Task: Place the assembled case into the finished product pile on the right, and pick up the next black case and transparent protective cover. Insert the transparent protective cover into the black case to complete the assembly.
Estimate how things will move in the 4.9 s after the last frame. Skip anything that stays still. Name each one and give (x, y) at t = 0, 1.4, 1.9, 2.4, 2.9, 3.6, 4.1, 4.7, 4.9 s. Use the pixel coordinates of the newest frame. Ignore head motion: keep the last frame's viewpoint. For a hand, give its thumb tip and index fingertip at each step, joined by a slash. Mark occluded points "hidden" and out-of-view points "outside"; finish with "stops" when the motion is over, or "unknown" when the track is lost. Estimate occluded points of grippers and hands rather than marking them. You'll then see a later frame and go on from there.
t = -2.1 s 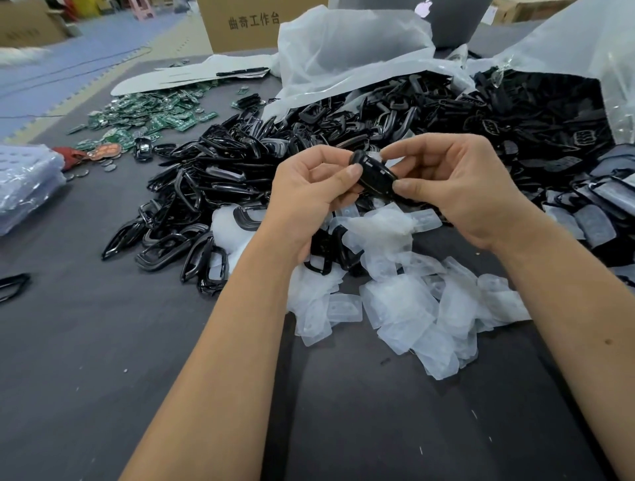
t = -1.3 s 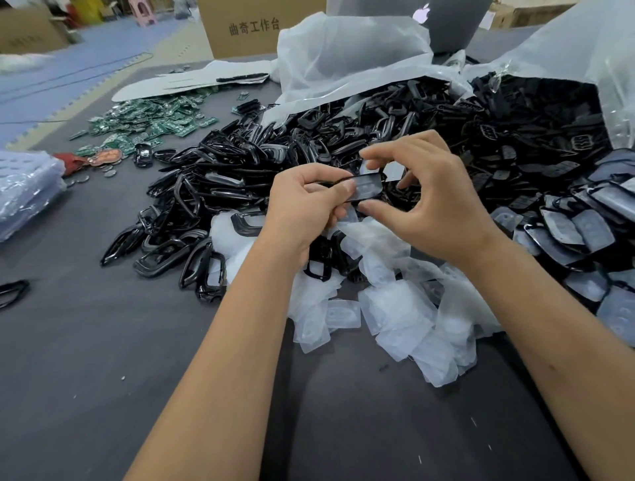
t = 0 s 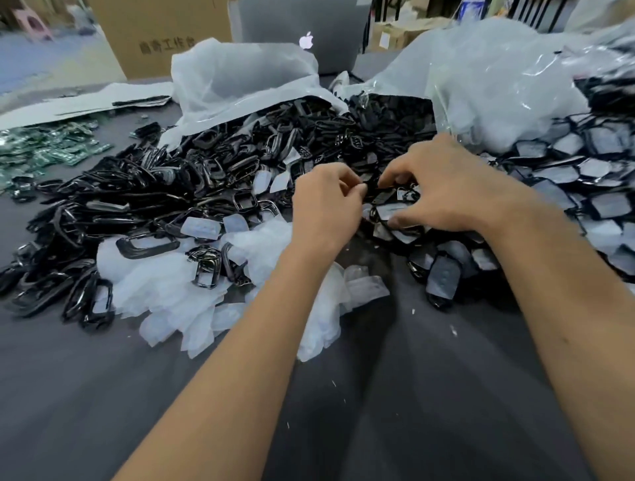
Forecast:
black key fob case: hidden hidden (275, 210) (280, 183) hidden hidden (272, 178) (259, 177) (259, 178)
left hand: (362, 186)/(362, 188) (284, 220)/(253, 205) (247, 204)/(237, 201) (201, 176)/(179, 168) (275, 210)/(267, 202) (254, 183)/(255, 181) (245, 185)/(251, 169) (250, 186)/(246, 177) (251, 187)/(245, 180)
right hand: (384, 223)/(375, 182) (287, 193)/(292, 192) (287, 203)/(299, 202) (263, 228)/(266, 223) (282, 207)/(286, 204) (285, 181)/(295, 183) (276, 178)/(280, 183) (260, 190)/(263, 181) (264, 182)/(270, 180)

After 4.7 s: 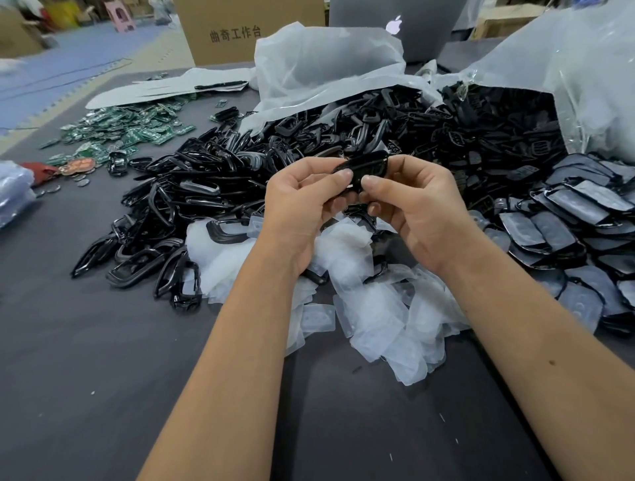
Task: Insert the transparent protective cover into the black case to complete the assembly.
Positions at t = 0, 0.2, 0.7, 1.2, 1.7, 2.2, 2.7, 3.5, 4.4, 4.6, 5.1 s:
black key fob case: (361, 171) (361, 171) (359, 178) (361, 182) (344, 182) (253, 143) (317, 154) (314, 164) (342, 192) (338, 189) (336, 188)
translucent protective cover: hidden hidden hidden hidden hidden hidden hidden (346, 201) (383, 161) (375, 156) (355, 169)
left hand: (349, 179)/(346, 170) (349, 180)/(345, 173) (355, 185)/(350, 178) (356, 192)/(352, 183) (337, 190)/(339, 171) (254, 158)/(245, 140) (313, 166)/(309, 147) (308, 175)/(306, 158) (328, 203)/(332, 184) (326, 200)/(332, 178) (327, 198)/(332, 175)
right hand: (361, 185)/(367, 176) (366, 177)/(374, 175) (367, 176)/(378, 179) (368, 183)/(380, 183) (355, 181)/(388, 162) (288, 266)/(305, 260) (351, 254)/(350, 258) (343, 204)/(355, 194) (371, 168)/(390, 172) (380, 147)/(385, 160) (373, 168)/(368, 157)

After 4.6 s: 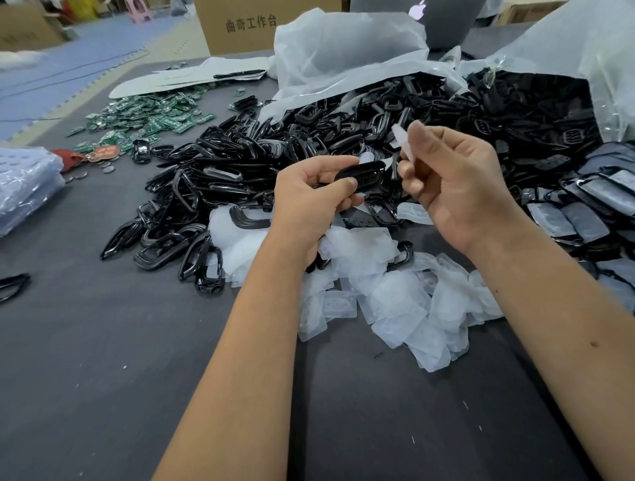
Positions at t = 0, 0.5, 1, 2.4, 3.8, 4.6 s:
black key fob case: (360, 177) (359, 175) (365, 176) (369, 178) (373, 181) (371, 187)
translucent protective cover: (402, 142) (380, 156) (369, 174) (369, 178) (373, 181) (371, 188)
left hand: (348, 188)/(355, 165) (350, 186)/(355, 162) (338, 169)/(365, 160) (359, 183)/(369, 164) (362, 185)/(367, 171) (360, 186)/(365, 179)
right hand: (408, 133)/(412, 146) (397, 155)/(393, 144) (386, 166)/(390, 167) (383, 170)/(397, 173) (377, 176)/(383, 176) (377, 169)/(381, 183)

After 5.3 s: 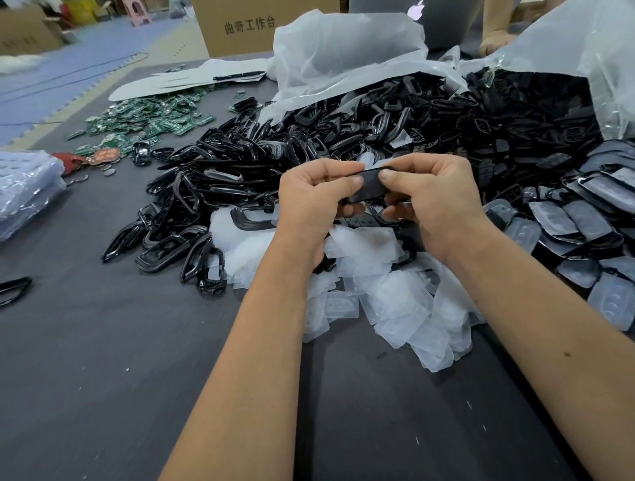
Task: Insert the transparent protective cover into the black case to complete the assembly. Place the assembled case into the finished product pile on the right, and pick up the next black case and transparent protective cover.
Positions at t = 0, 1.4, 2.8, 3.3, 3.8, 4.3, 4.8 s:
black key fob case: (367, 185) (361, 176) (554, 220) hidden hidden hidden hidden
translucent protective cover: (367, 185) hidden (553, 214) hidden hidden hidden hidden
black key fob case: hidden hidden hidden hidden (369, 207) (349, 186) (342, 172)
black button insert: hidden hidden hidden hidden (440, 163) (380, 188) (383, 185)
left hand: (356, 187)/(364, 175) (348, 165)/(356, 173) (486, 219)/(514, 213) (367, 207)/(372, 191) (347, 170)/(336, 197) (344, 191)/(338, 184) (337, 187)/(333, 173)
right hand: (381, 177)/(378, 176) (376, 181)/(367, 170) (586, 172)/(533, 182) (432, 191)/(414, 176) (456, 177)/(436, 153) (383, 187)/(376, 173) (381, 188)/(398, 181)

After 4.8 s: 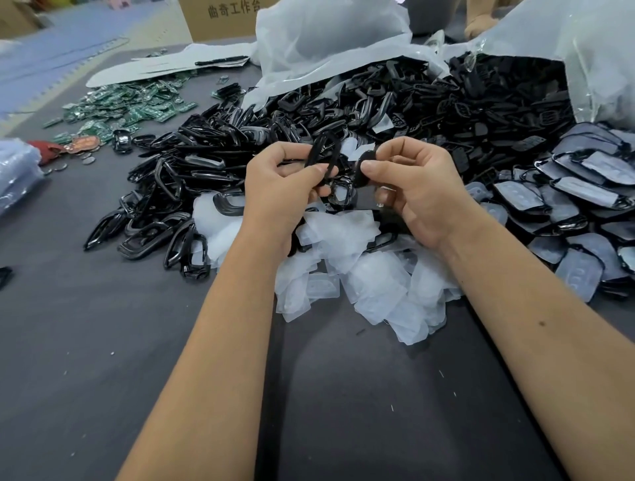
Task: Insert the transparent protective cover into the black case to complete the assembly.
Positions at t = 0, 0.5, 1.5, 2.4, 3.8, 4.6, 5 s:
black key fob case: (323, 157) (341, 154) (347, 164) (359, 173) (313, 107) (311, 149) (333, 179)
black button insert: (363, 169) (373, 148) (345, 171) (358, 177) hidden hidden hidden
translucent protective cover: hidden hidden hidden hidden hidden (347, 197) (358, 190)
left hand: (319, 172)/(315, 158) (316, 176)/(331, 160) (329, 174)/(338, 161) (348, 180)/(344, 174) (305, 126)/(301, 115) (301, 159)/(308, 142) (331, 169)/(344, 172)
right hand: (362, 171)/(377, 164) (378, 152)/(367, 144) (354, 167)/(353, 162) (356, 178)/(370, 178) (347, 222)/(353, 205) (347, 179)/(354, 186) (357, 166)/(359, 172)

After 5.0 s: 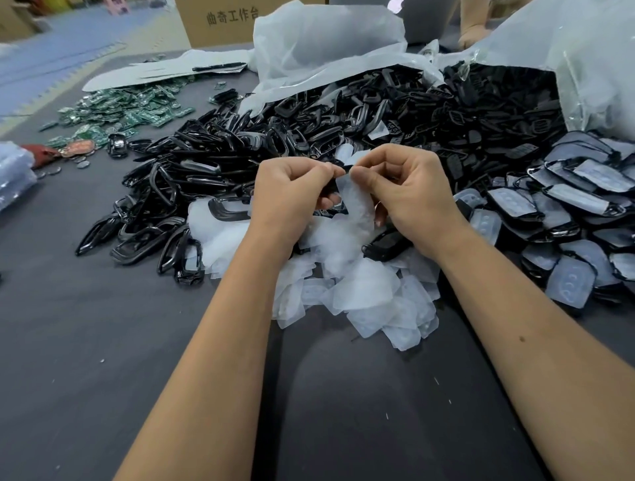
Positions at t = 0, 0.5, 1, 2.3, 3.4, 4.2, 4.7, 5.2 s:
black key fob case: (328, 184) (307, 175) (278, 171) (329, 174) (342, 179) (349, 173) stops
translucent protective cover: (354, 196) (346, 181) (368, 169) (347, 170) (346, 179) (350, 174) stops
left hand: (327, 175)/(340, 178) (327, 169)/(332, 173) (289, 159)/(304, 156) (341, 176)/(344, 158) (342, 181)/(351, 161) (339, 176)/(351, 157) (350, 179)/(354, 161) (349, 174)/(351, 160)
right hand: (353, 173)/(355, 178) (347, 183)/(356, 155) (365, 168)/(360, 161) (363, 165)/(356, 159) (358, 160)/(370, 171) (355, 167)/(364, 166) (358, 170)/(361, 167) (359, 171)/(360, 166)

